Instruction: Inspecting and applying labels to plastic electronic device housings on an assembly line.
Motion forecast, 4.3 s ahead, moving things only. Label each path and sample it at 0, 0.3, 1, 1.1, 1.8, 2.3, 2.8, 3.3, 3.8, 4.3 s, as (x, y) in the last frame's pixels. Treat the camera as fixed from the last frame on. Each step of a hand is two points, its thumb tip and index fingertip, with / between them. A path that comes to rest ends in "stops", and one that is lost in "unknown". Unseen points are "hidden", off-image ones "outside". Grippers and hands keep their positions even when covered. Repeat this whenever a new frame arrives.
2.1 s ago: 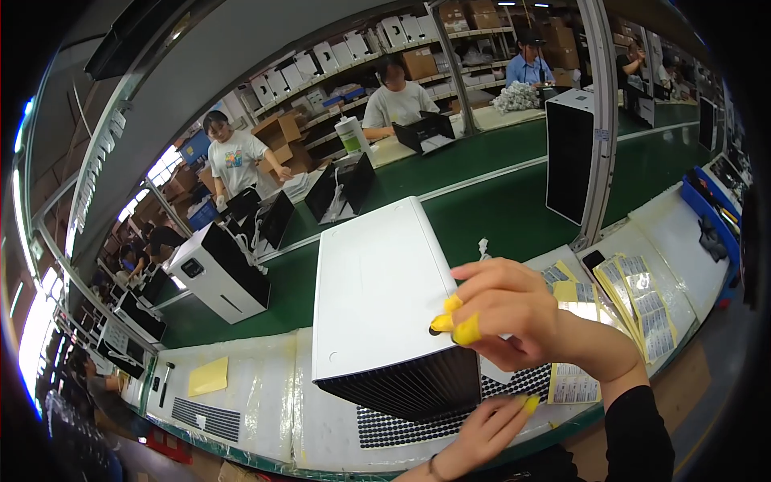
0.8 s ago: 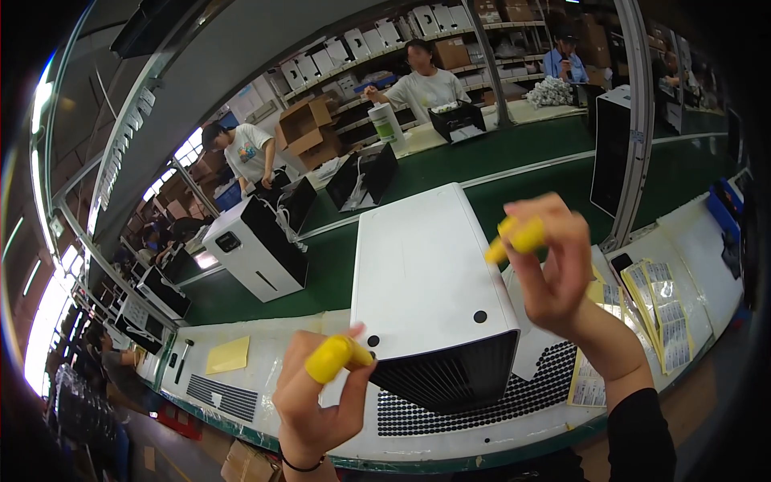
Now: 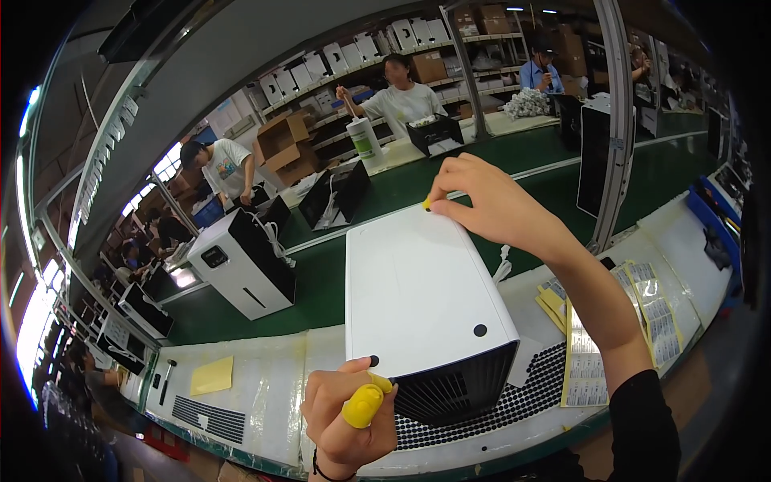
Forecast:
yellow-backed sheet of silver labels: (585, 355) (585, 355) (585, 355) (585, 355) (585, 355) (585, 355) (585, 355) (618, 339) (628, 312) (628, 321)
round black foot pad: (393, 382) (338, 285) (358, 231) stops
left hand: (384, 383)/(381, 383) (338, 294)/(288, 261) (354, 231)/(343, 211) (352, 232)/(343, 212) (328, 251)/(337, 239) (303, 434)/(279, 417) (575, 366)/(579, 353) (572, 333)/(553, 312) (574, 324)/(547, 305) (561, 323)/(557, 313)
right hand: (440, 214)/(443, 208) (427, 213)/(418, 190) (424, 206)/(416, 190) (423, 207)/(416, 190) (512, 236)/(505, 228) (607, 300)/(613, 282) (587, 308)/(602, 283) (576, 301)/(592, 277) (580, 306)/(577, 290) (566, 310)/(585, 290)

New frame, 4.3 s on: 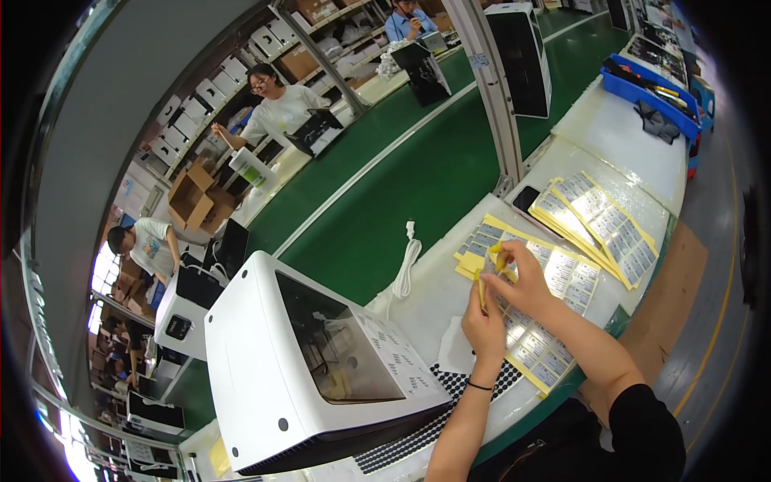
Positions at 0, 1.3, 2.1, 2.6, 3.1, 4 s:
yellow-backed sheet of silver labels: (528, 331) (532, 336) (532, 331) (523, 343) (524, 350) (523, 354)
left hand: (489, 290)/(482, 279) (491, 303)/(489, 278) (490, 292)/(482, 276) (484, 292)/(483, 277) (485, 292)/(490, 286) (470, 297)/(462, 282)
right hand: (487, 277)/(501, 247) (505, 278)/(500, 256) (503, 267)/(502, 246) (501, 274)/(501, 261) (485, 290)/(487, 272) (489, 290)/(489, 267)

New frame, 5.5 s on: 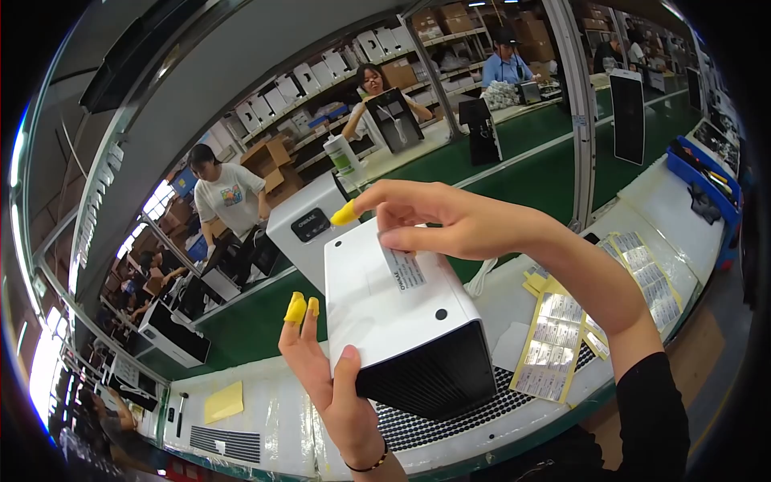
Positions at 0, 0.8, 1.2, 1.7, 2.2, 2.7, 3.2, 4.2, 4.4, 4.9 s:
white and black device housing: (407, 319) (430, 370) (433, 372) (431, 373) (427, 374) (403, 319) (351, 332) (277, 273) (280, 271) (296, 262)
white and black device housing: (307, 229) (307, 229) (307, 229) (307, 229) (307, 229) (307, 229) (307, 229) (307, 229) (307, 229) (384, 210)
silver product label: (404, 265) (453, 364) (459, 365) (458, 366) (242, 234) (242, 234) (242, 234) (242, 234) (242, 234) hidden
left hand: (348, 359)/(289, 316) outside/(358, 481) outside/(358, 476) outside/(356, 476) (396, 469)/(365, 481) (348, 397)/(296, 351) (309, 394)/(291, 381) (348, 413)/(333, 404) (346, 415)/(332, 407) (339, 405)/(322, 397)
right hand: (389, 249)/(351, 218) (386, 387)/(326, 329) (387, 389)/(326, 328) (387, 387)/(320, 338) (372, 312)/(322, 262) (479, 388)/(458, 289) (284, 303)/(295, 231) (249, 272)/(248, 241) (256, 272)/(259, 234) (402, 146)/(420, 140)

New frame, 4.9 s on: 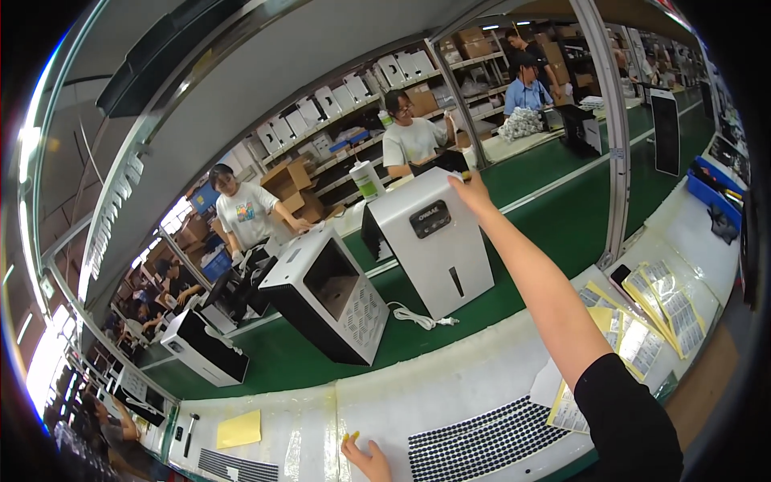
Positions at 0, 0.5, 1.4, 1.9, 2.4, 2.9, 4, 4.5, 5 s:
white and black device housing: (431, 245) (438, 240) (508, 316) (475, 348) (468, 385) (490, 355) stops
yellow-backed sheet of silver labels: (581, 380) (581, 380) (581, 380) (581, 380) (581, 380) (581, 380) (634, 368) (609, 365) (614, 375)
left hand: (373, 441)/(355, 433) (429, 394)/(419, 382) (456, 357)/(466, 341) (442, 445)/(387, 406) (465, 460)/(367, 462) outside (626, 357)/(611, 321) (600, 360)/(593, 336) (605, 356)/(598, 335)
right hand: (447, 178)/(464, 173) (462, 181)/(477, 180) (559, 276)/(539, 285) (498, 268)/(482, 270) (476, 312)/(463, 325) (554, 355)/(540, 342) (614, 349)/(627, 334) (600, 352)/(611, 321) (614, 341)/(614, 319)

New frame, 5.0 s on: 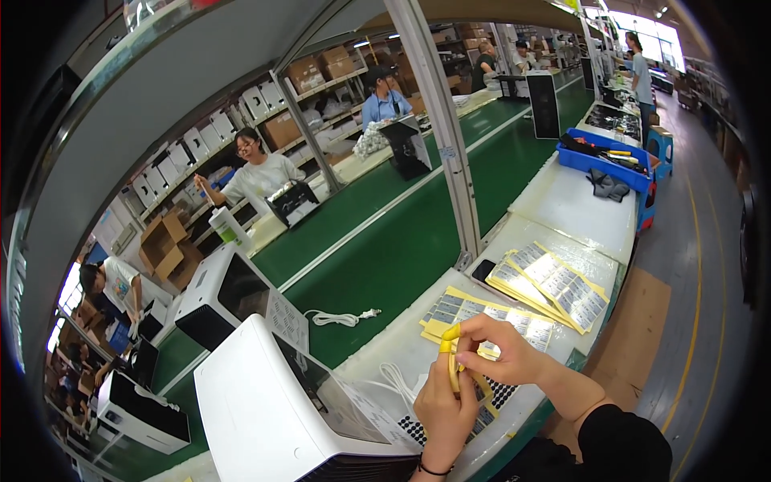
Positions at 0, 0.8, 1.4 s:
yellow-backed sheet of silver labels: (476, 392) (496, 396) (498, 372)
left hand: (463, 372)/(447, 352) (464, 351)/(453, 332) (466, 316)/(454, 309)
right hand: (460, 361)/(452, 339) (476, 359)/(475, 343) (499, 309)/(497, 290)

